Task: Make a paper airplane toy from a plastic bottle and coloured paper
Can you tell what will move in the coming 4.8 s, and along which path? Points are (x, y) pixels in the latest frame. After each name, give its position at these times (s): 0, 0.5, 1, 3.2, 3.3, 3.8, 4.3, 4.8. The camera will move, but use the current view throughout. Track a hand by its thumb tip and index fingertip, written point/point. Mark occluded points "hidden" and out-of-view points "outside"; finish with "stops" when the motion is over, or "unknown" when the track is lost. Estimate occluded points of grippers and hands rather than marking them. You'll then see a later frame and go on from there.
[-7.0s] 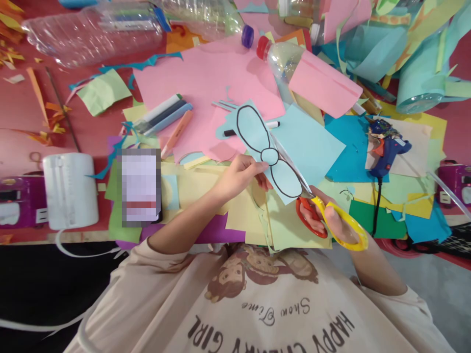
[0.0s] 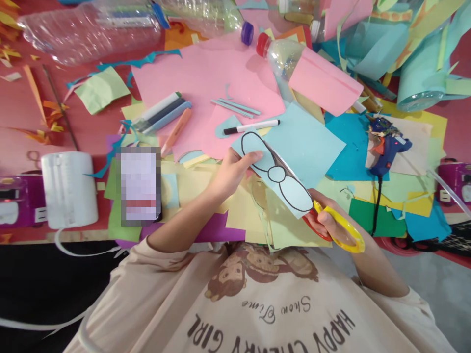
light blue paper with drawn propeller: (277, 175) (278, 180) (280, 187) (265, 193) (263, 193) (259, 193) (248, 171) (265, 146)
yellow and red handled scissors: (316, 205) (314, 203) (311, 200) (309, 198) (309, 198) (313, 200) (313, 195) (308, 189)
left hand: (262, 153)/(261, 155) (269, 158)/(265, 158) (272, 165)/(271, 160) (272, 159)/(267, 178) unknown

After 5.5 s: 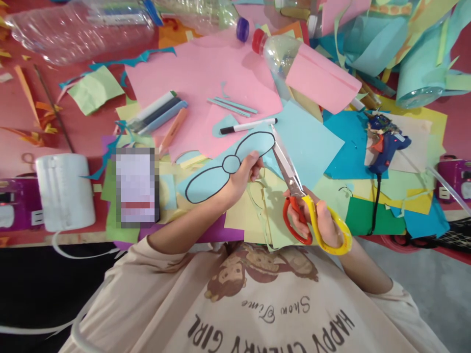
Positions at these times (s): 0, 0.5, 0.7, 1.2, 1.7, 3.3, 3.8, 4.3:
light blue paper with drawn propeller: (231, 164) (237, 169) (236, 169) (232, 163) (226, 153) (227, 135) (236, 142) (236, 140)
yellow and red handled scissors: (300, 192) (301, 190) (303, 192) (307, 193) (310, 196) stops
left hand: (260, 144)/(258, 169) (270, 153)/(263, 173) (268, 154)/(262, 173) (258, 155)/(260, 174) (254, 154)/(255, 168) (253, 146)/(251, 170) (265, 156)/(257, 181) (261, 156)/(257, 179)
right hand: (319, 200)/(285, 198) (322, 197)/(287, 197) (320, 199)/(287, 196) (323, 204)/(290, 194) (326, 209)/(292, 197) (325, 217)/(301, 205) unknown

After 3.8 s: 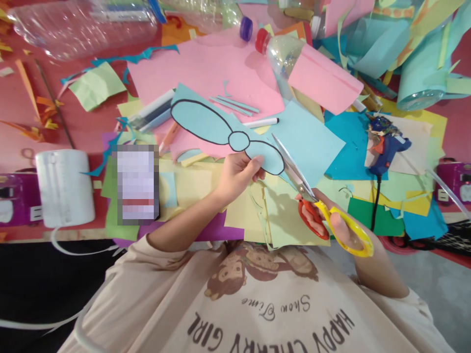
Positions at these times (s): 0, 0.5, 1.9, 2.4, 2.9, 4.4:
light blue paper with drawn propeller: (238, 141) (238, 139) (244, 129) (243, 133) (246, 136) (254, 141)
left hand: (266, 155)/(258, 180) (263, 156)/(258, 178) (260, 148)/(255, 157) (258, 145)/(251, 164) (257, 150)/(253, 168) (265, 152)/(243, 172)

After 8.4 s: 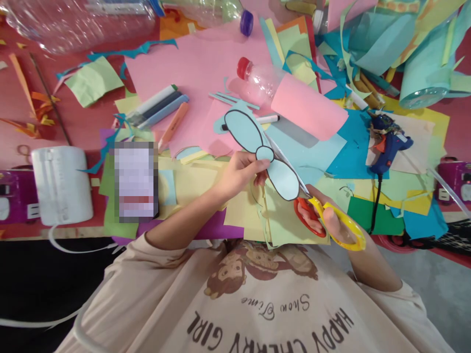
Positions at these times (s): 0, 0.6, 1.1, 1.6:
left hand: (275, 163)/(261, 181) (267, 151)/(252, 172) (267, 149)/(245, 168) (262, 151)/(246, 169)
right hand: (324, 210)/(305, 213) (324, 213)/(292, 200) stops

